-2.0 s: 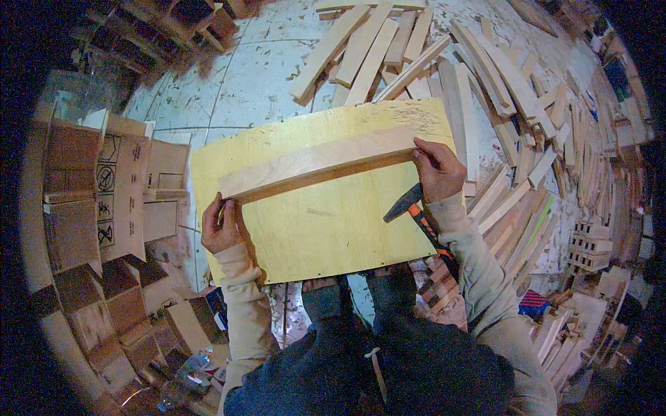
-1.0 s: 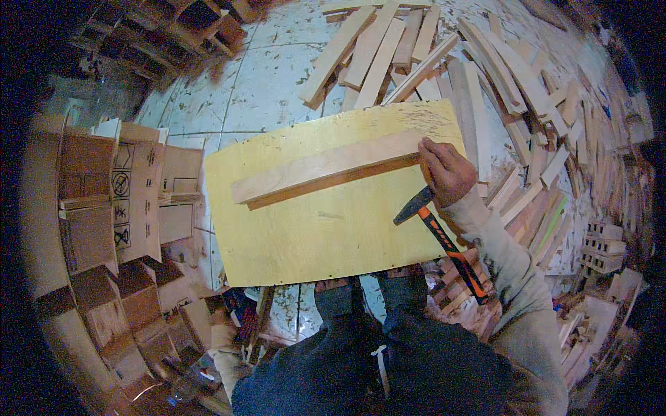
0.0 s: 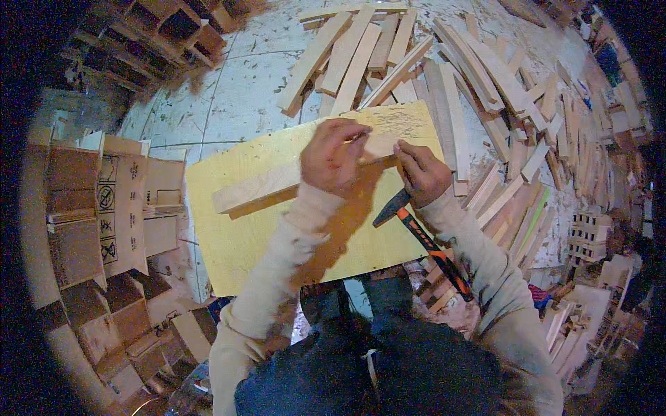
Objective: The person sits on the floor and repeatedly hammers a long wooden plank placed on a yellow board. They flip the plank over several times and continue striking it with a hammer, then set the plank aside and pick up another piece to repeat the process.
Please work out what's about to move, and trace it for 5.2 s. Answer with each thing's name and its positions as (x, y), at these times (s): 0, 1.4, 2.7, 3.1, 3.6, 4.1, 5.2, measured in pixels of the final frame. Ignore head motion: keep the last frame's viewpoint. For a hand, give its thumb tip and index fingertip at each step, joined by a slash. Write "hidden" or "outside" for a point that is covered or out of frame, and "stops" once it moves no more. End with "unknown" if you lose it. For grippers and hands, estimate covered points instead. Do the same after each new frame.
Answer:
black and orange hammer: (425, 239) (568, 259) (432, 214) (393, 201) (368, 203) stops
thick layered pale wooden plank: (291, 176) (306, 172) (318, 157) (362, 143) (385, 141) stops
left hand: (359, 141)/(360, 130) (369, 148)/(369, 124) (278, 174)/(255, 157) (304, 191)/(291, 176) (195, 306)/(187, 305) (218, 328)/(213, 322) (320, 171)/(321, 162)
right hand: (403, 164)/(399, 148) (577, 274)/(527, 270) (432, 246)/(434, 255) (398, 236)/(406, 240) (378, 235)/(387, 243) (377, 236)/(389, 244) (384, 228)/(392, 249)

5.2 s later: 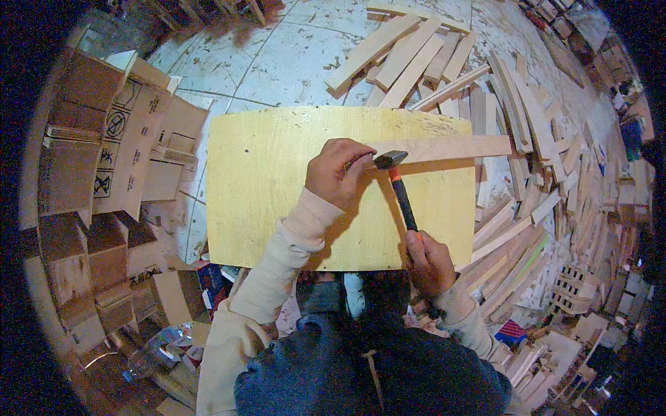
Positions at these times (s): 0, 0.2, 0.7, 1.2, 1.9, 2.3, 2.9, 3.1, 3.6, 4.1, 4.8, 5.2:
black and orange hammer: (403, 200) (402, 198) (401, 200) (478, 197) (424, 214) (394, 205) (457, 229) (450, 250) stops
thick layered pale wooden plank: (433, 149) (433, 148) (433, 148) (428, 150) (430, 148) (430, 149) (320, 105) (451, 78) (371, 154) (382, 155) (364, 153) (408, 152)
reddish-brown wooden strip: (478, 114) (478, 114) (478, 114) (478, 114) (478, 114) (478, 114) (478, 114) (478, 114) (478, 114) (504, 140) (589, 137) (367, 160)
left hand: (366, 159)/(370, 151) (367, 165)/(366, 154) (366, 167)/(358, 145) (346, 176)/(348, 144) (352, 179)/(345, 143) (351, 182)/(343, 143) (220, 143)/(178, 92) (418, 131)/(412, 103) (356, 171)/(361, 152) (313, 177)/(311, 159) (255, 160)/(247, 140) (218, 136)/(217, 120)
right hand: (411, 232)/(410, 254) (411, 230)/(412, 251) (417, 237)/(419, 251) (458, 243)/(448, 261) (399, 232)/(412, 245) (395, 242)/(407, 242) (446, 255)/(455, 261) (459, 230)/(466, 236) (473, 186)/(486, 185) (459, 192)/(473, 186) (524, 205)/(514, 202) (481, 193)/(464, 194)

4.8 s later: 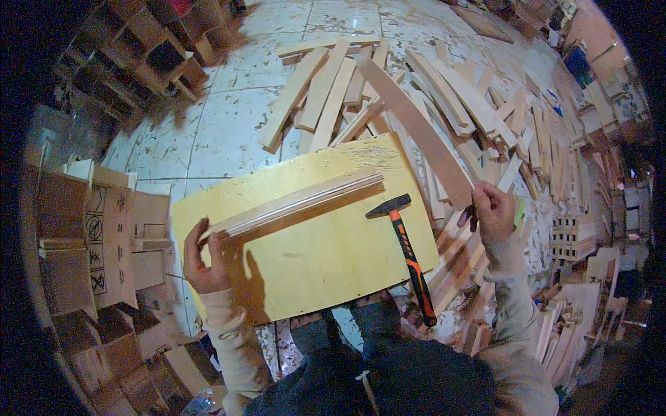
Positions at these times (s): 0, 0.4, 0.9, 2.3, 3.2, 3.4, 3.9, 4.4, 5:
black and orange hammer: (408, 255) (408, 255) (408, 255) (408, 255) (408, 255) (408, 255) (408, 255) (408, 255) (419, 230)
thick layered pale wooden plank: (298, 203) (336, 188) hidden hidden (293, 214) (295, 208) (298, 210) hidden hidden
reddish-brown wooden strip: (420, 130) (292, 213) (287, 202) (282, 199) (288, 196) stops
left hand: (213, 236)/(201, 221) (178, 223)/(174, 209) (207, 246)/(197, 237) (208, 248)/(198, 236) (205, 358)/(203, 355) (201, 359)/(199, 356) (178, 324)/(175, 316) (360, 169)/(360, 159) (364, 180)/(369, 165)
right hand: (471, 189)/(462, 190) (414, 200)/(404, 205) (382, 182)/(382, 154) (386, 185)/(378, 166) (383, 187)/(377, 171) (382, 186)/(376, 172) (374, 211)/(375, 172) (380, 187)/(375, 170) (428, 260)/(437, 261)

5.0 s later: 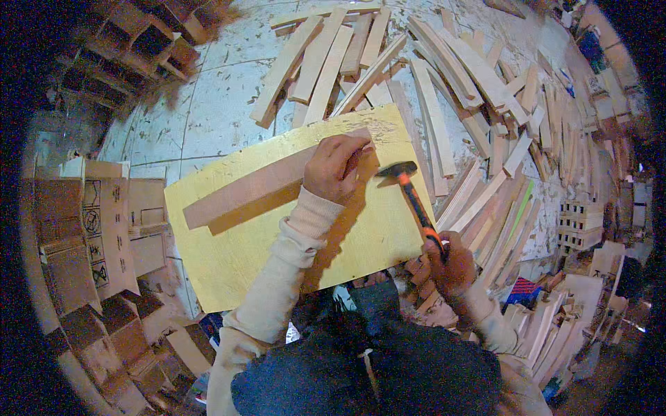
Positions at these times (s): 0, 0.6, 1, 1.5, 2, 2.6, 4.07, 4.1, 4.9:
black and orange hammer: (418, 210) (556, 278) (552, 291) (401, 189) (395, 169) (379, 173) (282, 215) (290, 212) (332, 214)
reddish-brown wooden strip: (276, 175) (275, 176) (276, 176) (272, 176) (266, 168) (266, 168) (272, 165) (275, 164) (322, 140)
left hand: (358, 157)/(363, 140) (353, 148)/(340, 121) (341, 152)/(342, 122) (333, 144)/(336, 118) (196, 337)/(190, 332) (230, 341)/(220, 331) (220, 230)/(200, 213) (222, 231)/(202, 212) (271, 205)/(266, 195)
right hand: (428, 243)/(437, 243) (546, 296)/(514, 280) (533, 298)/(495, 289) (406, 226)/(409, 237) (405, 199)/(404, 224) (397, 201)/(397, 231) (313, 248)/(329, 250) (321, 244)/(336, 247) (355, 247)/(363, 252)

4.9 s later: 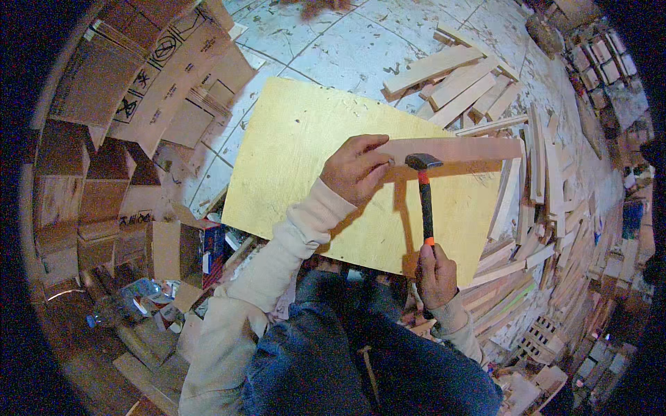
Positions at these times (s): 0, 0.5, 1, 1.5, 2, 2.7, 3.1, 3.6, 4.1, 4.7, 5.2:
black and orange hammer: (426, 210) (430, 210) (455, 215) (518, 286) (425, 203) (452, 257) (442, 261) stops
thick layered pale wooden plank: hidden hidden hidden hidden hidden (457, 180) (475, 324) hidden hidden hidden hidden
reddish-brown wooden strip: (450, 149) (446, 151) (447, 152) (447, 153) (450, 157) (456, 165) (480, 308) hidden hidden hidden hidden
pale layered wooden slat: hidden hidden hidden hidden hidden hidden hidden hidden hidden (486, 270) (489, 256)
left hand: (385, 167)/(389, 156) (383, 173)/(382, 136) (371, 174)/(376, 145) (374, 176)/(376, 148) (368, 175)/(377, 146) (383, 182)/(380, 148) (457, 275)/(474, 243) (420, 246)/(430, 231) (391, 239)/(400, 221) (347, 211)/(353, 198) (373, 213)/(380, 199)
right hand: (422, 248)/(419, 256) (426, 247)/(423, 259) (439, 261)/(433, 272) (450, 277)/(450, 279) (423, 247)/(418, 260) (449, 292)/(465, 282) (480, 328)/(491, 319) (525, 374)/(541, 373) (390, 354)/(404, 324) (464, 275)/(468, 286) (464, 266)/(469, 273)

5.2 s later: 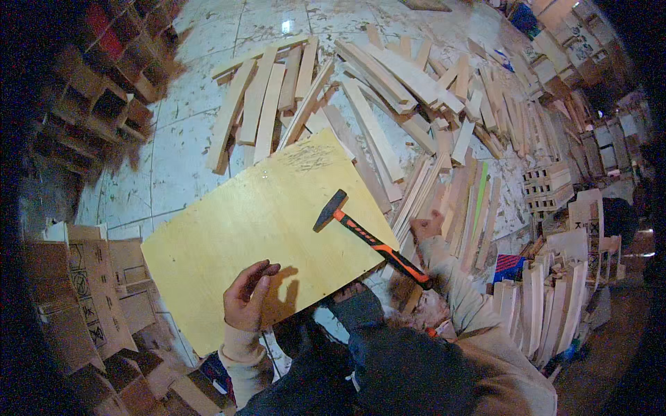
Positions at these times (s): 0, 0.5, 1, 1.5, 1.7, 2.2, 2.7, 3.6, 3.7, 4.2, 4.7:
pale layered wooden slat: (426, 187) (383, 151) (299, 218) (269, 232) (266, 233) (257, 243) (256, 244) (261, 247) (263, 246) (255, 241) (252, 247)
pale flat wooden strip: (377, 75) (377, 75) (377, 75) (373, 65) (361, 63) (229, 220) (242, 234) (246, 237) (246, 237) (243, 233) (240, 238)
left hand: (267, 278)/(267, 262) (261, 275)/(255, 253) (247, 267)/(247, 251) (224, 281)/(214, 270) (211, 279)/(200, 267) (165, 284)/(164, 274) (188, 297)/(183, 290) (201, 297)/(190, 292) (205, 299)/(193, 294) (197, 297)/(187, 292) (193, 302)/(184, 298)
right hand: (412, 215)/(425, 214) (398, 207)/(405, 189) (352, 129)/(359, 119) (397, 89)/(403, 88) (414, 84)/(408, 86) (314, 161)/(310, 155) (324, 192)/(315, 171) (334, 191)/(325, 178) (334, 195)/(328, 182) (326, 190)/(321, 179) (324, 196)/(316, 186)

